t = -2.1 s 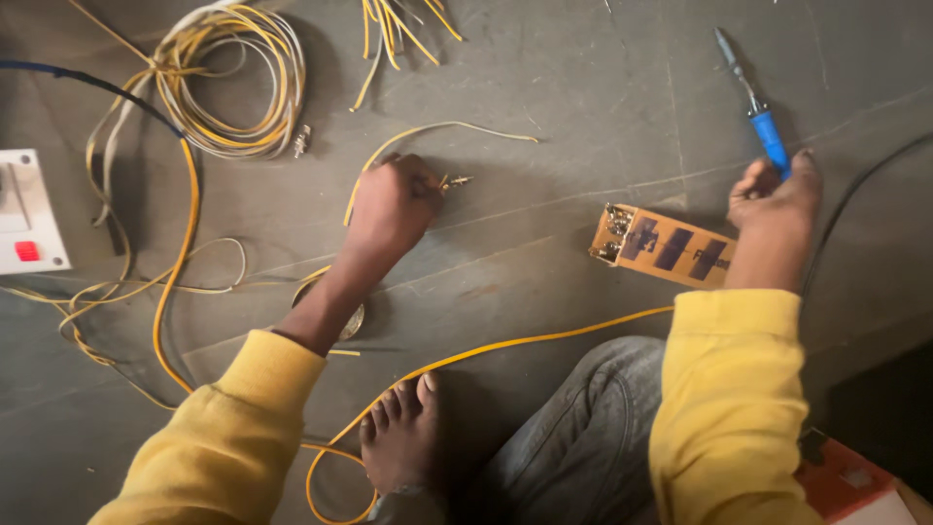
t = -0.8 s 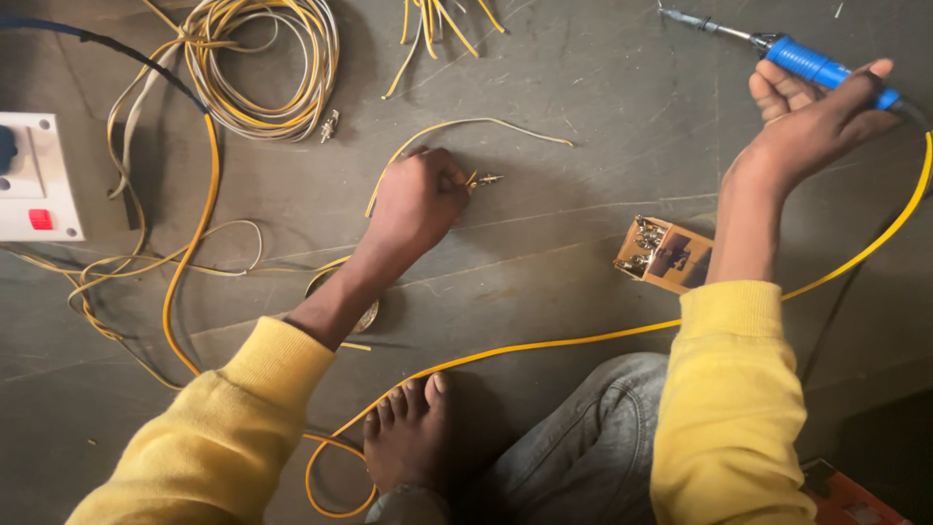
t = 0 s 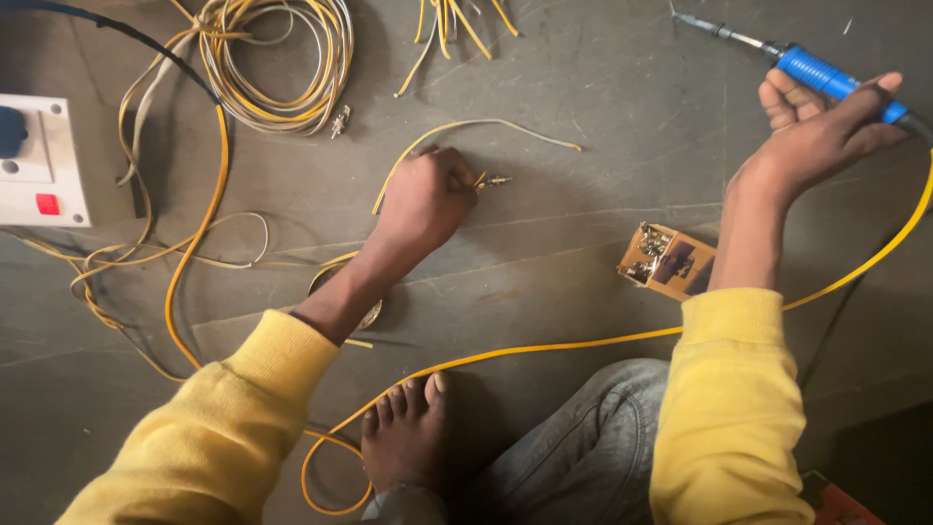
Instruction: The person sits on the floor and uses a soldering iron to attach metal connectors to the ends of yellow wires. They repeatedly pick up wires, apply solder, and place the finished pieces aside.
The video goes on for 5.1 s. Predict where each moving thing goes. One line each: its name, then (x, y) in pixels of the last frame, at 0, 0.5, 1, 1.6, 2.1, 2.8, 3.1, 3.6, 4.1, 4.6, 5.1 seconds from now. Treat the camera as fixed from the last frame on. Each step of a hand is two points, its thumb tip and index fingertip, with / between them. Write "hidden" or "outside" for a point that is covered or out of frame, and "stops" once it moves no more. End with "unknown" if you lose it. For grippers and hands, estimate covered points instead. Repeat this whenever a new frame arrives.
blue soldering iron: (806, 69) (842, 86) (585, 209) (557, 208) (553, 213) (619, 187) (783, 108) (765, 94) (761, 93) (810, 96) (592, 139)
right hand: (884, 89)/(895, 90) (922, 119)/(905, 99) (640, 183)/(658, 188) (576, 192)/(597, 199) (568, 211)/(601, 201) (678, 184)/(689, 179) (815, 133)/(839, 129) (805, 112)/(807, 111) (801, 111)/(797, 110) (853, 128)/(856, 126) (539, 183)/(520, 160)

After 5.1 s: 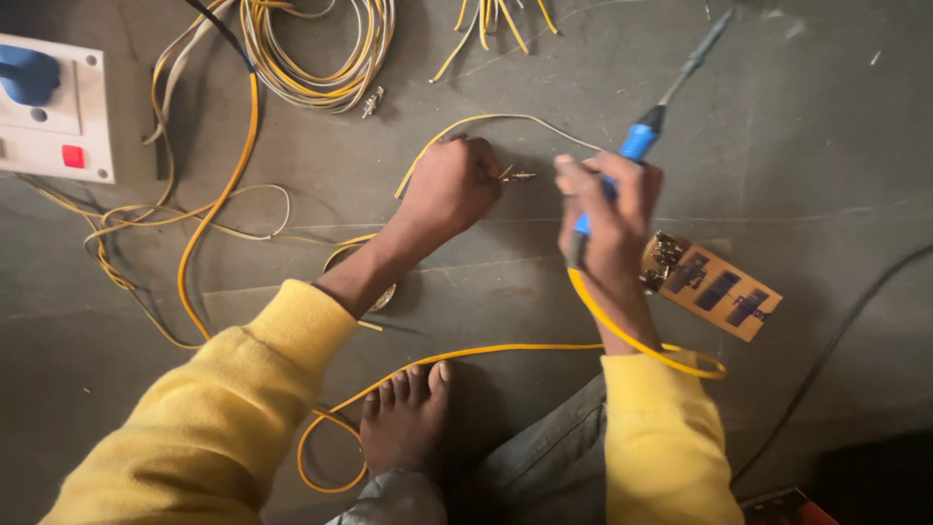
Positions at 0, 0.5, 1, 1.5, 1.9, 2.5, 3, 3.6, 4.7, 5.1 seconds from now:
blue soldering iron: (637, 143) (594, 132) (587, 131) (585, 131) (581, 135) (615, 138) (764, 141) (627, 131) (618, 132) (602, 136)
right hand: (574, 182)/(562, 157) (534, 188)/(531, 170) (536, 191)/(531, 176) (535, 189)/(530, 173) (526, 195)/(525, 179) (577, 150)/(585, 134) (807, 167)/(762, 184) (676, 97)/(666, 137) (656, 100)/(647, 134) (637, 103)/(639, 137)

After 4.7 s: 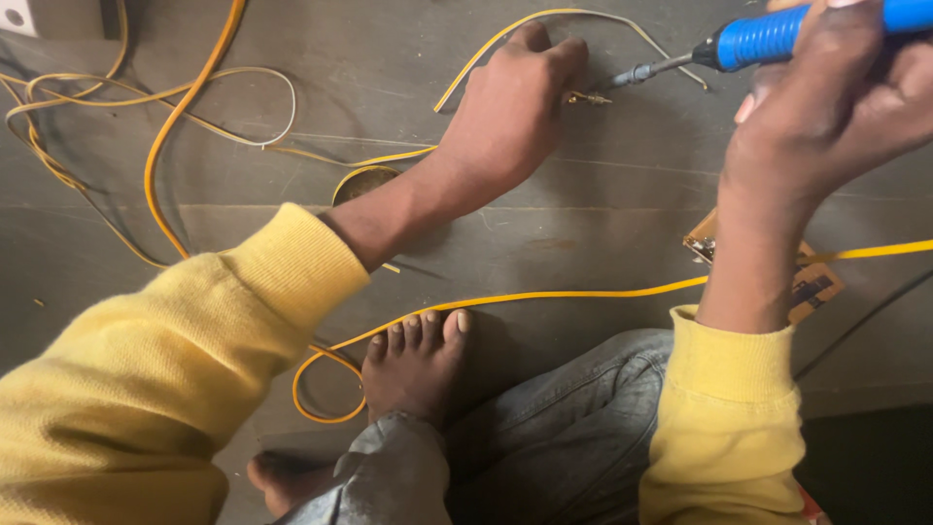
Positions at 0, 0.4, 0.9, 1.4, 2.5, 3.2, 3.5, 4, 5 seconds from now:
blue soldering iron: (765, 39) (746, 41) (726, 47) (729, 51) (870, 103) (677, 59) (668, 53) (671, 53) (775, 63)
left hand: (559, 91)/(569, 74) (554, 93)/(570, 76) (561, 91)/(571, 77) (555, 95)/(571, 81) (536, 95)/(548, 75) (541, 110)/(539, 95) (542, 115)/(542, 101) (546, 109)/(544, 97) (539, 116)/(545, 95)
right hand: outside/(805, 49) outside/(801, 51) outside/(797, 47) (801, 1)/(793, 44) (931, 127)/(881, 98) (593, 127)/(602, 110) (599, 136)/(596, 114) (595, 128)/(598, 107) (746, 59)/(756, 32)

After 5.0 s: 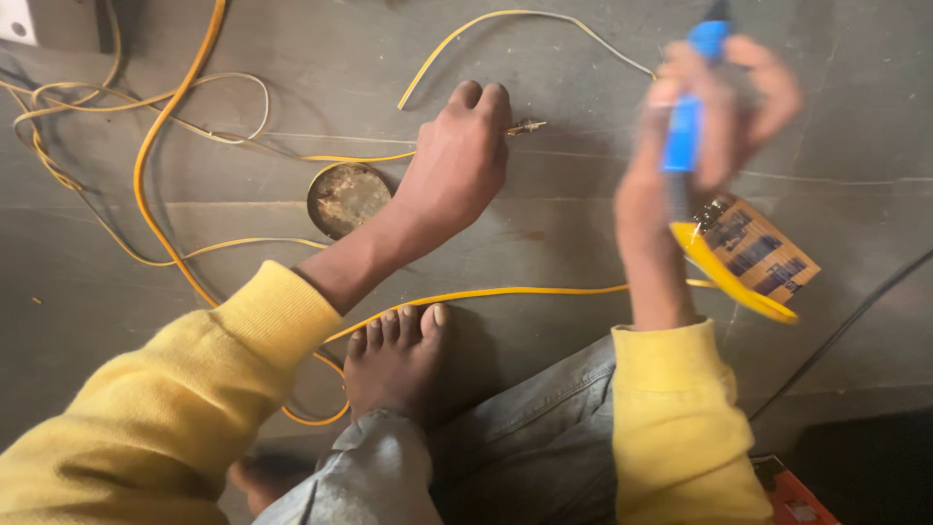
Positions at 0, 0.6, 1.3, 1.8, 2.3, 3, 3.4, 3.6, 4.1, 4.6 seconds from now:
blue soldering iron: (691, 95) (867, 57) (867, 58) outside (641, 220) (609, 203) (594, 209) (587, 215) (586, 225) (561, 238)
left hand: (492, 136)/(495, 116) (489, 140)/(496, 122) (491, 141)/(497, 126) (492, 140)/(497, 127) (492, 144)/(495, 121) (489, 151)/(500, 125) (494, 159)/(511, 130) stops
right hand: (665, 91)/(672, 66) (883, 92)/(906, 66) (886, 91)/(907, 63) outside (698, 211)/(713, 216) (640, 199)/(668, 204) (619, 215)/(649, 216) (608, 224)/(642, 222) (609, 239)/(638, 237) (565, 265)/(594, 245)

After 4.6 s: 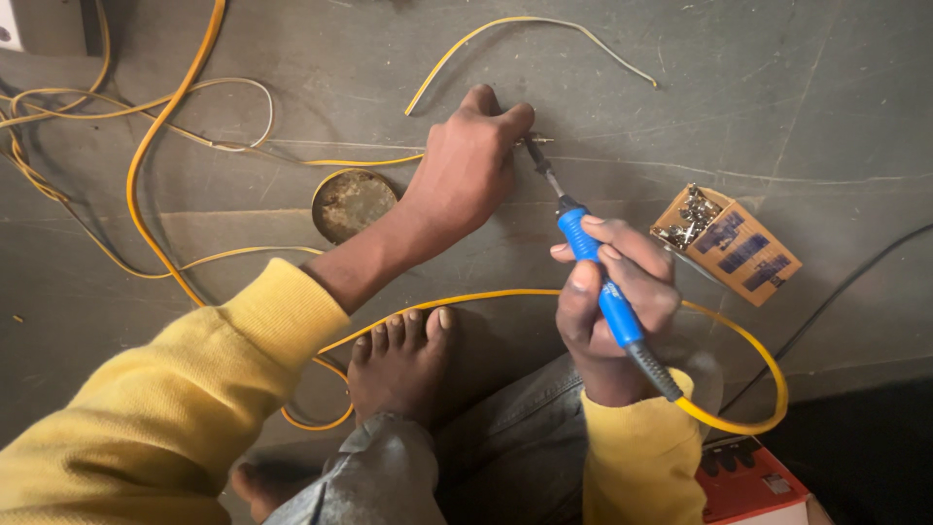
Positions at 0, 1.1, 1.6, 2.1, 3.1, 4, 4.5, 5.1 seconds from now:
blue soldering iron: (585, 242) (587, 242) (703, 216) (874, 158) (826, 157) stops
yellow wire with metal connector: (522, 141) (520, 142) (520, 142) (520, 140) (521, 144) (523, 142) (565, 129) (564, 130)
left hand: (499, 150)/(522, 126) (498, 151)/(521, 128) (496, 149)/(521, 127) (492, 146)/(519, 126) (496, 146)/(519, 131) (506, 139)/(513, 127) (534, 134)/(542, 118) (544, 140)/(556, 116)
right hand: (584, 267)/(613, 246) (586, 264)/(622, 252) (731, 231)/(750, 219) (914, 203)/(891, 168) (632, 141)/(627, 128) (600, 154)/(602, 138) (578, 162)/(602, 122) (583, 151)/(604, 138)

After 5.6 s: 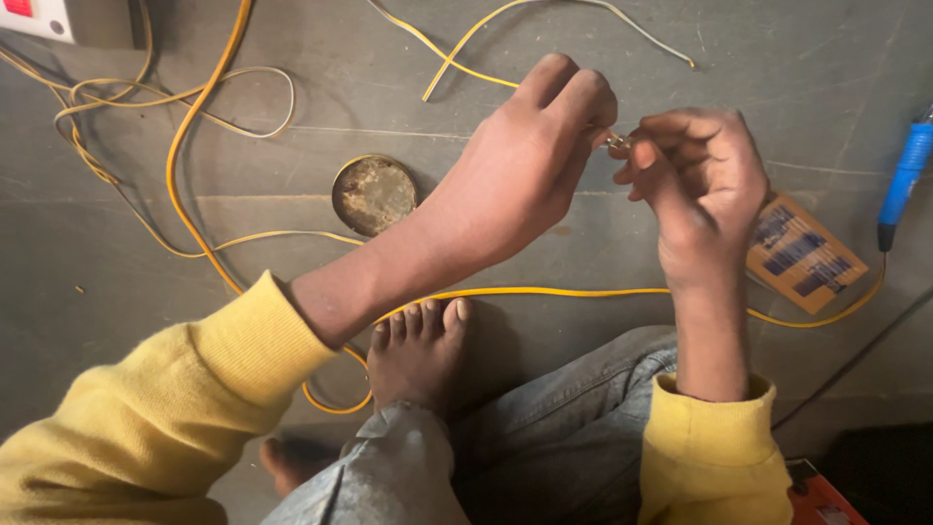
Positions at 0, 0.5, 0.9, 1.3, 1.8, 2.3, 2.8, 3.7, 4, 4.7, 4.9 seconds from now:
yellow wire with metal connector: (608, 141) (611, 140) (609, 150) (606, 159) (590, 80) (589, 88) (558, 144) hidden hidden hidden hidden
left hand: (589, 136)/(597, 120) (581, 137)/(591, 121) (574, 154)/(581, 132) (587, 164)/(575, 147) (591, 95)/(571, 107) (590, 104)/(585, 114) (563, 119)/(569, 120) unknown
right hand: (638, 147)/(658, 134) (624, 157)/(644, 143) (622, 160)/(638, 147) (639, 166)/(642, 153) (576, 184)/(531, 177) (561, 169)/(539, 188) (547, 205)/(550, 221) (549, 169)/(546, 171) (542, 167)/(547, 166) (521, 162)/(520, 155) (529, 165)/(525, 152)

